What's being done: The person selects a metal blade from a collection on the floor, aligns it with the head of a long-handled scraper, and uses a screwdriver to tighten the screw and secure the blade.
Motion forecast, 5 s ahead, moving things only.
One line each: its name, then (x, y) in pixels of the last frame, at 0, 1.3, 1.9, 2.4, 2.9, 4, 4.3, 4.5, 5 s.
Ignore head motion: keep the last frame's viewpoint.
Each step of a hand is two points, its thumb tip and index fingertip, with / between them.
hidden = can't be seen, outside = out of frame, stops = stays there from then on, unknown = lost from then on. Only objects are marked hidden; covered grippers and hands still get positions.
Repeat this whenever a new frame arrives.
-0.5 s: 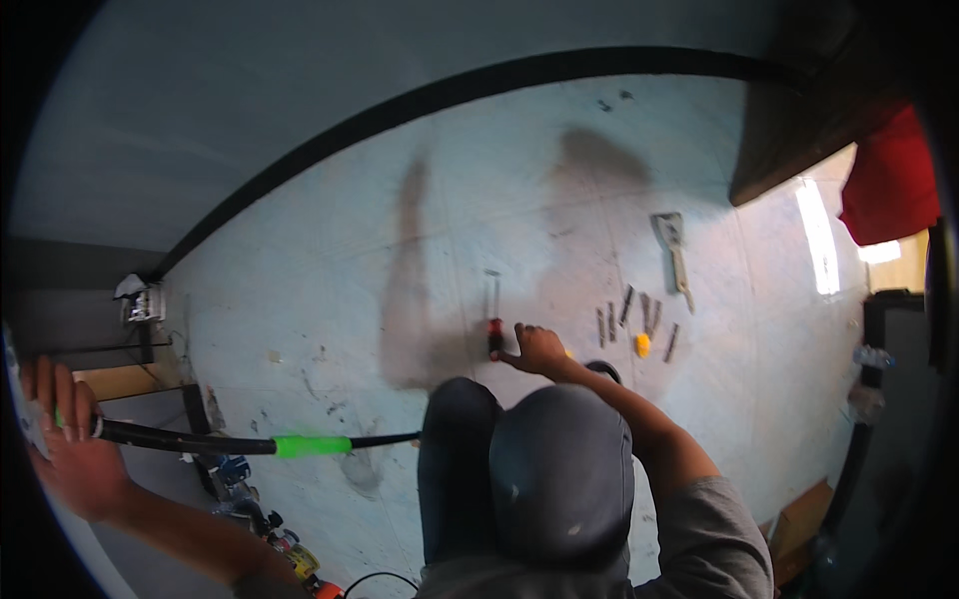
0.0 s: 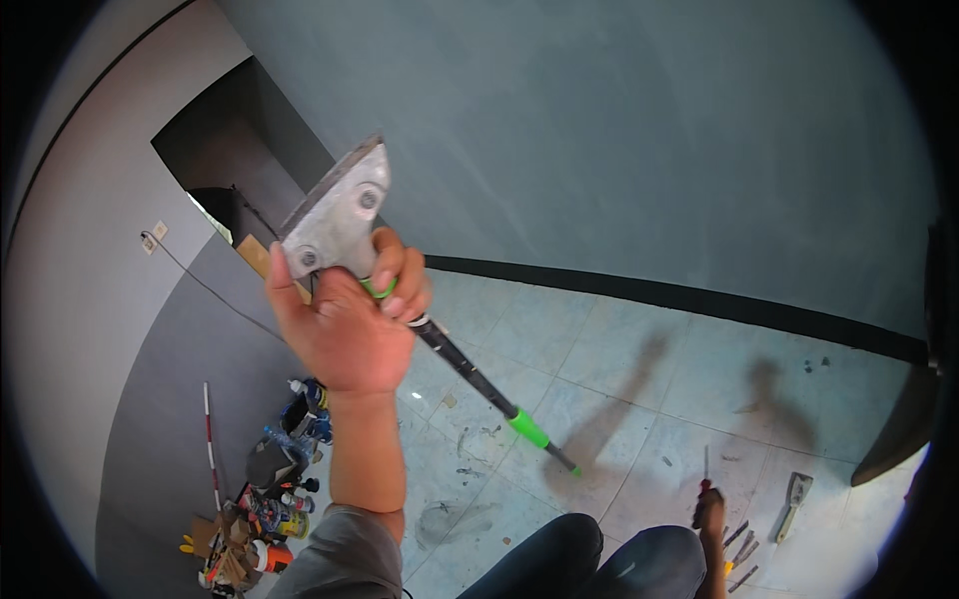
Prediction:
long-handled scraper with metal head and black-green pole: (420, 323) (508, 545) (484, 564) (441, 547) (442, 474) (472, 413) (497, 431) (502, 443) (517, 455)
screwdriver with red and black handle: (706, 482) hidden outside outside outside (625, 594) outside outside outside
left hand: (270, 246)/(381, 207) (306, 466)/(602, 459) (330, 595)/(562, 434) (307, 583)/(511, 436) (317, 499)/(512, 392) (390, 424)/(528, 346) (398, 425)/(553, 379) (399, 445)/(569, 390) (403, 453)/(582, 397)

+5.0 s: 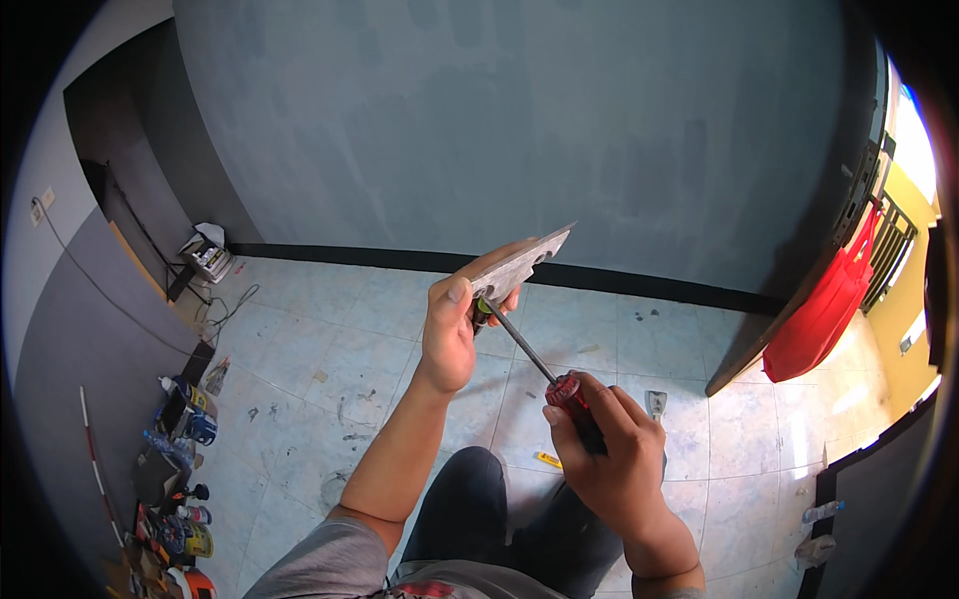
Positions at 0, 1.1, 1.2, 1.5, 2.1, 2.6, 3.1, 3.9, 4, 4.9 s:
long-handled scraper with metal head and black-green pole: (502, 280) (515, 273) (515, 275) (515, 280) (553, 297) (596, 345) (608, 349) (600, 390) (606, 396) (575, 399)
screwdriver with red and black handle: (554, 383) (570, 387) (571, 386) (566, 388) (586, 417) (628, 441) (645, 445) (624, 471) (614, 480) (594, 474)
left hand: (453, 277)/(521, 260) (451, 269)/(534, 260) (452, 272)/(535, 260) (451, 277)/(535, 258) (511, 319)/(568, 262) (547, 350)/(624, 299) (568, 363)/(623, 305) (589, 379)/(634, 361) (592, 385)/(633, 374) (561, 389)/(601, 380)
right hand: (550, 413)/(574, 379) (579, 424)/(590, 388) (578, 421)/(592, 385) (575, 422)/(592, 381) (580, 470)/(586, 440) (650, 473)/(631, 473) (638, 469)/(652, 440) (628, 483)/(616, 491) (635, 482)/(598, 510) (599, 487)/(583, 500)

